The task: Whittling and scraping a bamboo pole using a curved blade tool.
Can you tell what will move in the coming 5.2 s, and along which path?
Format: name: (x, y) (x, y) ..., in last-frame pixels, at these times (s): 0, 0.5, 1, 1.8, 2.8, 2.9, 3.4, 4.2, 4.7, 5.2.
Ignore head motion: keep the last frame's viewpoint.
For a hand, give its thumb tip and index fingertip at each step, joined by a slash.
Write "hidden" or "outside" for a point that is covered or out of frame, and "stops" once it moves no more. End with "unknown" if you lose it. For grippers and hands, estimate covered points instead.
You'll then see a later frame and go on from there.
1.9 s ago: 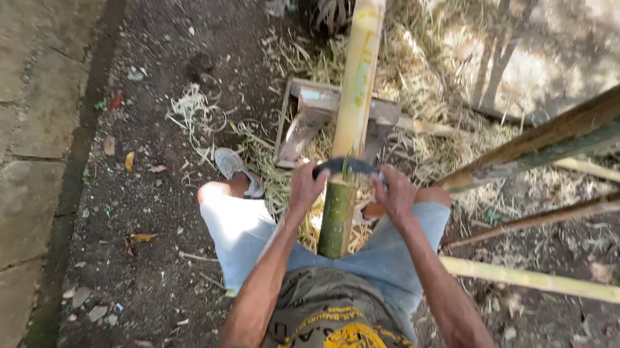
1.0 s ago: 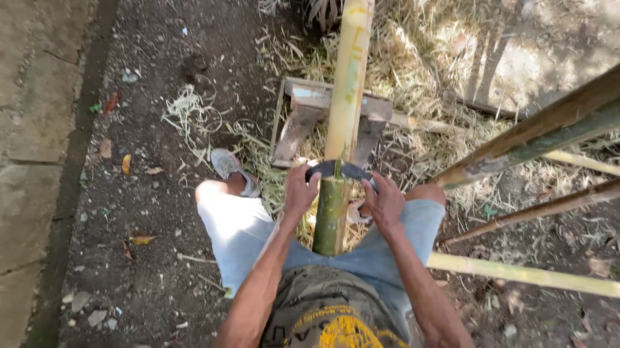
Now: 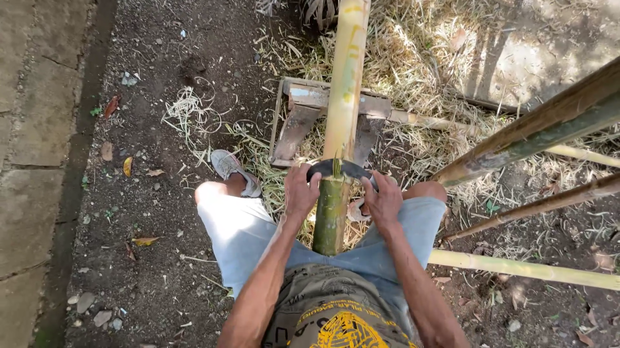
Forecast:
curved sickle blade: (340, 167) (347, 120) (340, 171) (342, 144) (340, 146) (340, 160) (343, 140) (338, 165) (345, 120) (344, 146)
left hand: (318, 174)/(313, 172) (325, 129)/(318, 126) (317, 185)/(309, 178) (320, 150)/(315, 150) (319, 148)/(314, 146) (317, 168)/(314, 167) (320, 146)/(317, 146) (313, 171)/(310, 166) (324, 124)/(317, 121) (322, 153)/(316, 147)
right hand: (366, 182)/(374, 177) (370, 130)/(377, 127) (364, 183)/(372, 175) (364, 155)/(370, 152) (362, 160)/(367, 157) (361, 174)/(363, 171) (365, 150)/(369, 145) (359, 177)/(362, 170) (363, 133)/(366, 131) (362, 160)/(366, 155)

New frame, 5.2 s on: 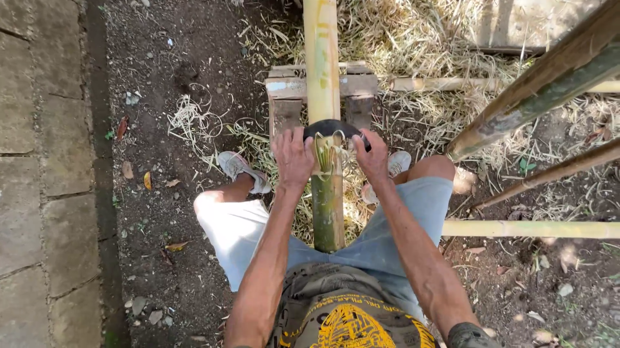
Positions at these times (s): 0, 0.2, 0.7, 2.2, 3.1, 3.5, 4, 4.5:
curved sickle blade: (333, 127) (337, 151) (329, 130) (328, 94) (333, 122) (333, 114) (335, 149) (333, 110)
left hand: (310, 138)/(303, 134) (312, 162)/(306, 158) (355, 210)/(315, 187) (303, 112)/(306, 107) (304, 138)/(307, 139) (306, 125)/(309, 124) (308, 160)/(307, 160) (310, 122)/(305, 121)
right hand: (356, 137)/(360, 131) (359, 162)/(360, 159) (357, 149)/(358, 141) (356, 101)/(363, 94) (361, 127)/(367, 120) (360, 123)/(365, 117) (360, 158)/(367, 149) (361, 119)/(366, 113)

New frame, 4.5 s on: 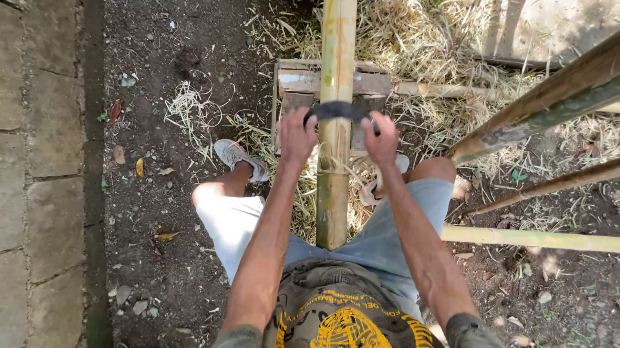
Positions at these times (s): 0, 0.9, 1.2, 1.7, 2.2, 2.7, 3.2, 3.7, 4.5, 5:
curved sickle blade: (338, 109) (337, 109) (336, 140) (340, 120) (338, 142) (343, 119) (341, 152) (343, 147) (406, 95) (389, 100)
thick scraped bamboo pole: (335, 126) (335, 126) (335, 126) (335, 126) (335, 126) (335, 126) (335, 126) (335, 126) (335, 126) (340, 112)
left hand: (313, 120)/(309, 119) (314, 119)/(307, 121) (310, 152)/(305, 150) (314, 130)/(311, 131) (311, 154)/(307, 160) (319, 128)/(315, 127) (320, 162)/(313, 166) (321, 157)/(315, 160) (386, 167)/(394, 153) (334, 165)/(329, 158)
right hand: (365, 121)/(371, 115) (359, 119)/(364, 110) (359, 147)/(361, 139) (360, 128)/(363, 118) (359, 150)/(364, 143) (361, 129)/(363, 122) (360, 161)/(362, 151) (364, 159)/(363, 150) (410, 146)/(406, 152) (402, 142)/(404, 145)

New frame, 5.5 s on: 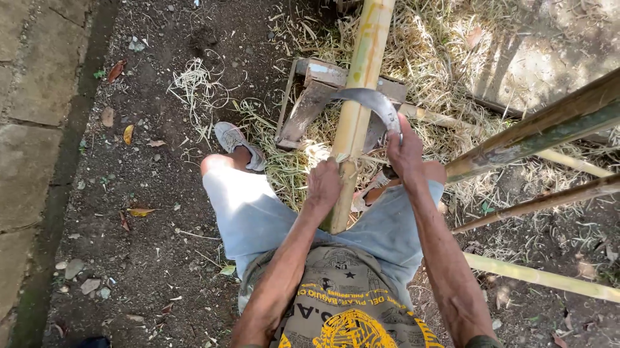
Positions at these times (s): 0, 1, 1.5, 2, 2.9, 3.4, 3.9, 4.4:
curved sickle blade: (380, 102) (386, 97) (380, 91) (385, 107) (340, 157) (362, 106) (353, 104) (355, 105)
left hand: (338, 172)/(333, 168) (358, 201)/(325, 173) (336, 220)/(337, 202) (372, 163)/(370, 146) (357, 189)/(352, 176) (344, 183)/(341, 174) (351, 196)/(333, 167) (331, 114)/(330, 106)
right hand: (391, 132)/(392, 114) (400, 132)/(395, 126) (400, 118)/(396, 104) (397, 142)/(397, 124) (365, 179)/(356, 159) (385, 131)/(383, 115) (379, 128)/(378, 123) (372, 115)/(379, 102)

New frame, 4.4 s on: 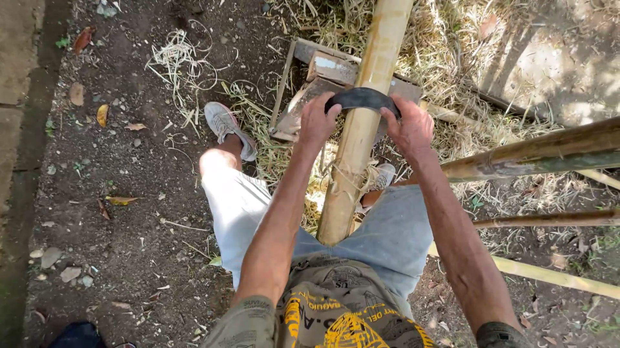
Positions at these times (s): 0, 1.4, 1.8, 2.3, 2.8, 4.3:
curved sickle blade: (364, 98) (341, 167) (361, 136) (346, 162) (420, 120) (366, 70)
thick scraped bamboo pole: (361, 120) (361, 120) (361, 120) (352, 130) (365, 119) (354, 119)
left hand: (337, 106)/(336, 97) (316, 174)/(308, 175) (345, 188)/(322, 161) (342, 226)/(341, 208) (365, 187)/(347, 155) (336, 80)/(332, 77)
right hand: (383, 112)/(391, 98) (361, 179)/(366, 172) (379, 157)/(382, 150) (366, 170)/(368, 159) (415, 161)/(410, 166) (385, 82)/(396, 70)

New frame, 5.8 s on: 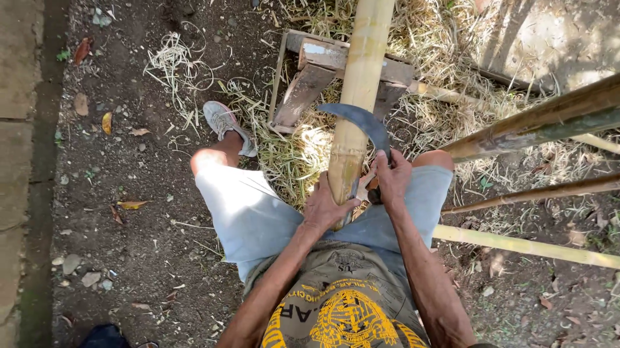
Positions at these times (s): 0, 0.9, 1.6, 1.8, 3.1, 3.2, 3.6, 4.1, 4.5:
curved sickle blade: (366, 120) (352, 95) (368, 99) (361, 87) (348, 153) (351, 151) (344, 157) (349, 155) (345, 188)
thick scraped bamboo pole: (356, 102) (368, 48) (376, 73) stops
left hand: (359, 204)/(326, 172) (351, 177)/(349, 152) (350, 103)/(346, 100) (339, 93)/(336, 90) (327, 156)/(318, 152) (311, 138)/(304, 133) (315, 126)/(313, 131) (306, 122)/(312, 127) (303, 157)/(310, 166)
right hand: (380, 153)/(376, 158) (351, 122)/(366, 120) (390, 107)/(399, 101) (381, 100)/(395, 102) (371, 163)/(382, 157) (379, 159)/(387, 152) (374, 165)/(378, 150) (411, 133)/(401, 137) (402, 155)/(391, 161)

